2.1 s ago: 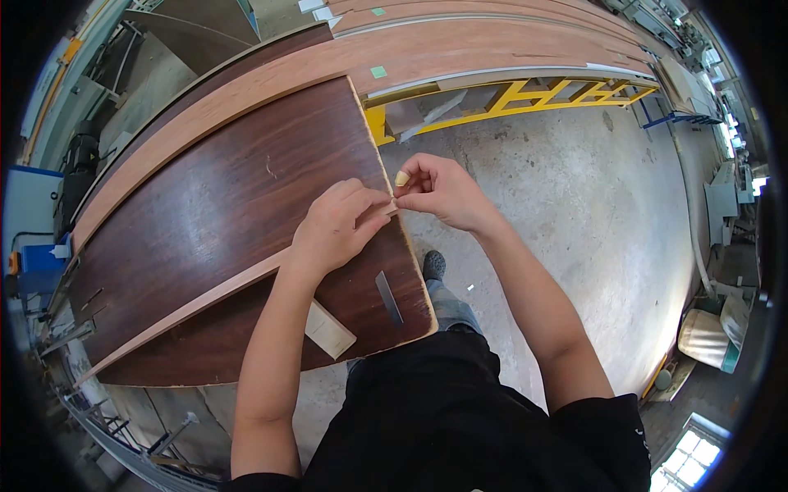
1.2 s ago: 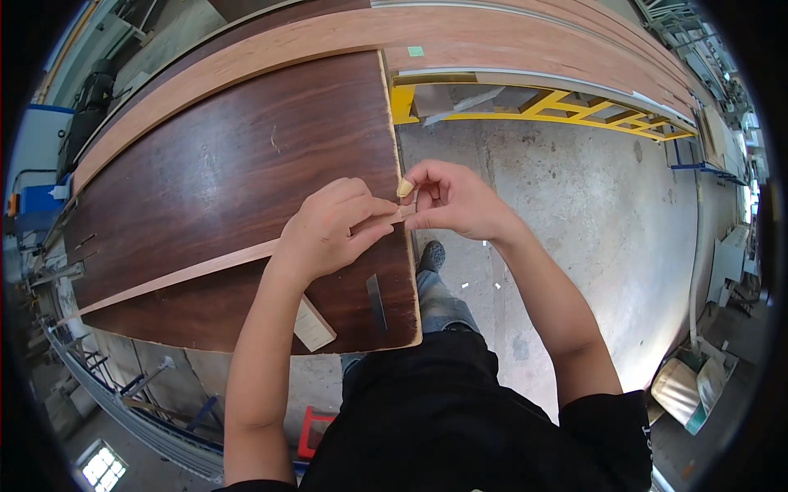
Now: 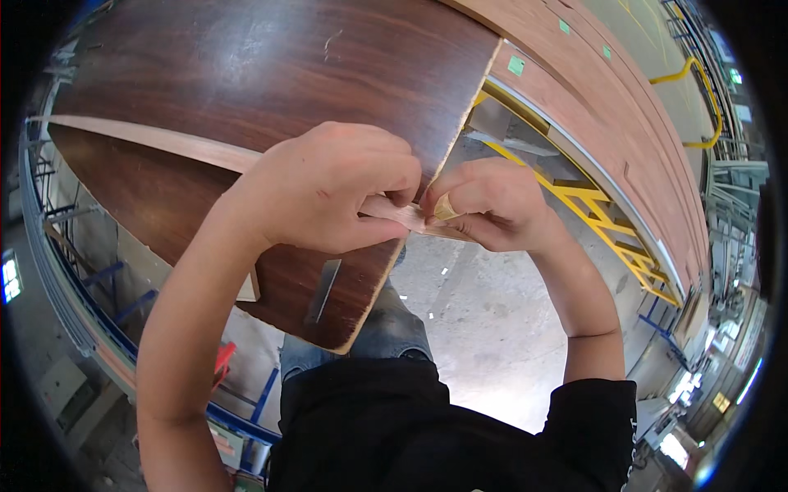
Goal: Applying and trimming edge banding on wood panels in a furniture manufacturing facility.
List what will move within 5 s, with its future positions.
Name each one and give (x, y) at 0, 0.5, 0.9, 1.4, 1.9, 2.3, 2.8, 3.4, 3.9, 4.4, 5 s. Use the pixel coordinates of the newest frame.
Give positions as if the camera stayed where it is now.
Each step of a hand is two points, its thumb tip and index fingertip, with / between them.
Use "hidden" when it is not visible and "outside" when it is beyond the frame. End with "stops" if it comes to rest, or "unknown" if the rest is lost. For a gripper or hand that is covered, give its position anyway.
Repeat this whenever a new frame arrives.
long narrow wooden strip: (222, 155) (227, 158) (223, 158) (208, 152) (203, 122) stops
flat metal blade: (324, 292) (324, 292) (324, 292) (329, 286) (375, 308) (362, 303) (342, 296) (322, 270) (323, 251) (301, 241) (301, 241)
long medium-width veneered panel: (511, 22) (511, 22) (511, 22) (511, 22) (511, 22) (511, 22) (511, 22) (511, 22) (511, 22) (398, 1) (399, 62)
left hand: (394, 222)/(388, 197) (396, 227)/(390, 198) (396, 227)/(405, 206) (402, 219)/(427, 197) (396, 269)/(394, 245) (330, 295)/(318, 282) (317, 309)/(325, 304) (233, 181)/(232, 147) (250, 271)/(249, 245) (456, 46)/(430, 49) (534, 161)/(528, 159)
right hand: (438, 219)/(442, 215) (434, 228)/(428, 177) (467, 226)/(487, 190) (332, 289)/(394, 266) (366, 312)/(422, 293) (315, 320)/(327, 323) (314, 322)/(353, 303) (296, 302)/(308, 279) (551, 23)/(565, 21) (576, 114)/(576, 126) (643, 278)/(647, 268)

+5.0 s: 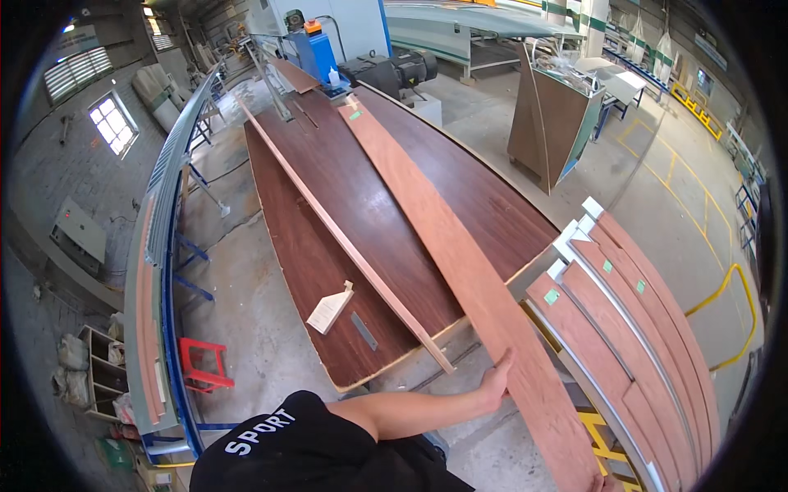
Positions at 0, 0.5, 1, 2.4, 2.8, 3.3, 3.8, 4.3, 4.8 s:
long narrow wooden strip: (343, 241) (343, 241) (343, 241) (343, 241) (343, 241) (343, 241) (343, 241) (343, 241) (371, 260)
flat metal blade: (363, 331) (363, 331) (363, 331) (372, 348) (369, 362) (367, 369) (355, 376) (374, 376) (423, 355)
long medium-width veneered panel: (468, 271) (439, 270) (440, 270) (426, 289) stops
left hand: (513, 351)/(520, 357) (484, 340)/(492, 338) (499, 360)/(506, 368) (338, 327)/(346, 323) (346, 328)/(357, 323) (354, 352)/(371, 349) (351, 364)/(362, 362) (371, 361)/(379, 354) (409, 332)/(426, 323)
right hand: (597, 477)/(608, 474) (606, 447)/(612, 451) (608, 405)/(612, 419) (370, 373)/(375, 358) (361, 393)/(367, 378) (357, 379)/(372, 368) (356, 378)/(382, 370) (365, 361)/(375, 362) (413, 350)/(422, 348)

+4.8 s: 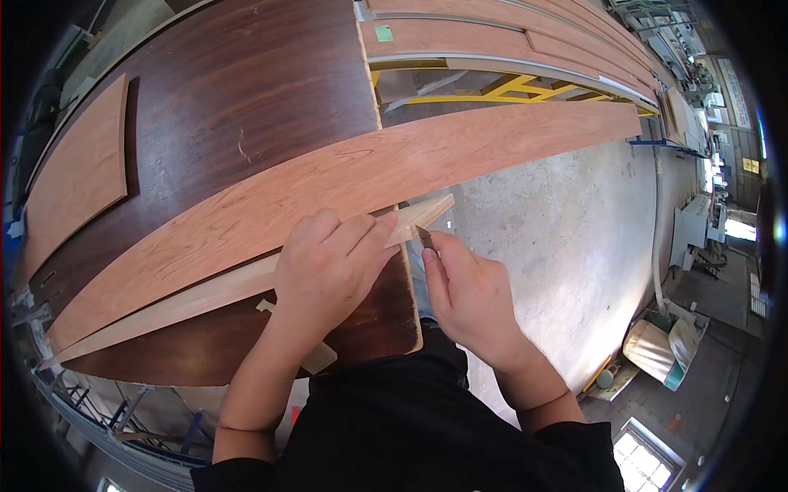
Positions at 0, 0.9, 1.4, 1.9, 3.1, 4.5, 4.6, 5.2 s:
flat metal blade: (425, 239) (419, 236) (420, 237) (421, 237) (418, 232) (417, 235) (417, 236) (388, 306)
right hand: (427, 258)/(430, 242) (420, 258)/(425, 246) (419, 256)/(424, 245) (420, 256)/(425, 247) (421, 250)/(427, 250) (419, 256)/(427, 256) (421, 259)/(429, 258) (395, 316)/(400, 308)

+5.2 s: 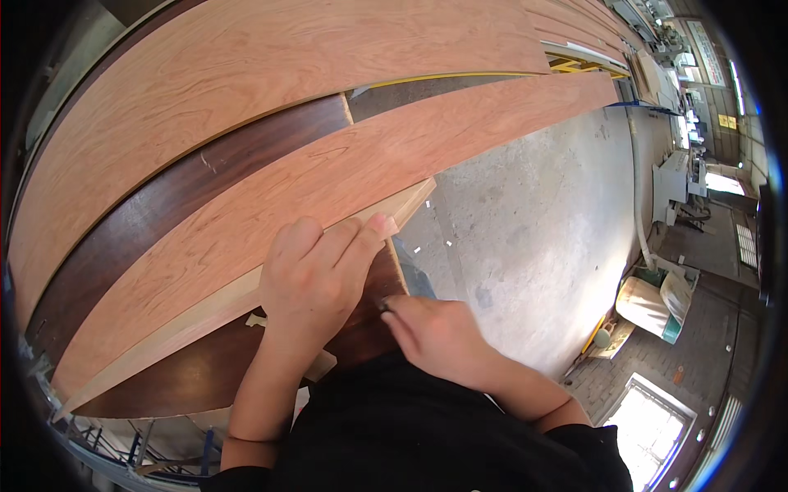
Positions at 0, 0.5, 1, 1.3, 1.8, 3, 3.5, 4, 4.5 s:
long narrow wooden strip: (232, 301) (228, 307) (228, 309) (232, 306) (234, 306) (234, 307) (244, 294) (247, 296) (243, 308)
flat metal blade: (383, 305) (369, 291) stops
right hand: (391, 315)/(396, 305) (407, 252)/(418, 233) (391, 215)/(388, 199) (388, 216)/(384, 193) (395, 230)/(400, 210) (386, 222)/(384, 212) (384, 227)/(384, 219) stops

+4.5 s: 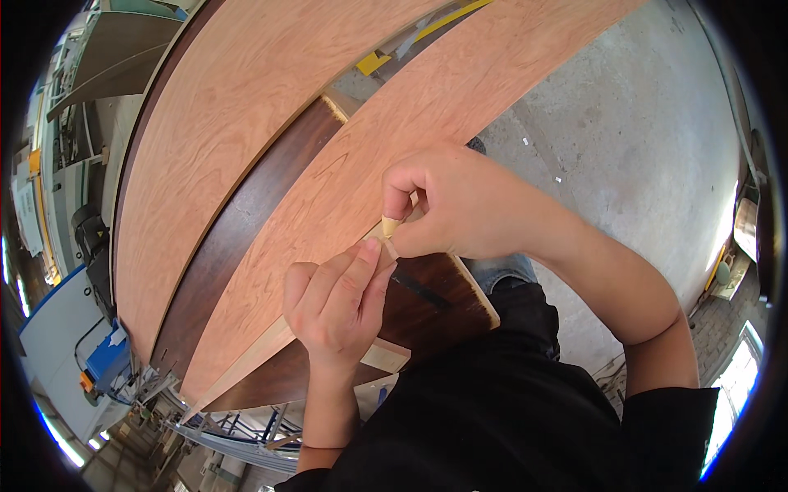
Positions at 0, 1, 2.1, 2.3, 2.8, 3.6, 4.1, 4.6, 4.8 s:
long narrow wooden strip: (268, 352) (262, 375) (278, 352) (274, 349) (273, 326) (277, 328) (282, 321) (277, 309) (274, 305)
right hand: (401, 243)/(406, 226) (407, 241)/(396, 192) (411, 242)/(394, 201) (410, 242)/(394, 201) (410, 260)/(399, 241) (416, 262)/(414, 254) (438, 247)/(436, 221) (421, 240)/(407, 208) (420, 240)/(408, 207)

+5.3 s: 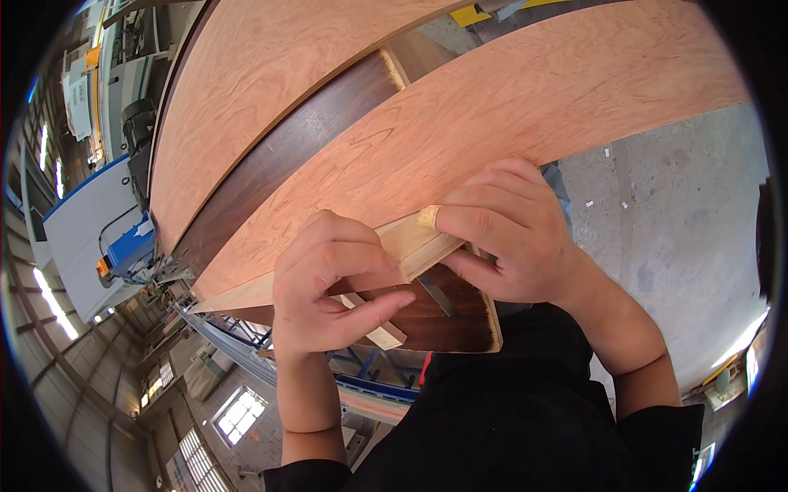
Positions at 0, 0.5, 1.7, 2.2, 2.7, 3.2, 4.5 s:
long narrow wooden strip: (261, 290) (271, 287) (276, 282) (279, 279) (284, 276) (288, 275) (233, 324)
left hand: (409, 295)/(385, 264) (399, 281)/(386, 261) (400, 269)/(392, 249) (398, 252)/(389, 242) (408, 263)/(394, 245) (411, 258)/(396, 244) (366, 340)/(358, 330)
right hand: (451, 255)/(437, 220) (434, 273)/(427, 225) (434, 256)/(425, 211) (425, 258)/(421, 205) (427, 230)/(422, 194) (436, 232)/(423, 196) (438, 315)/(428, 309)

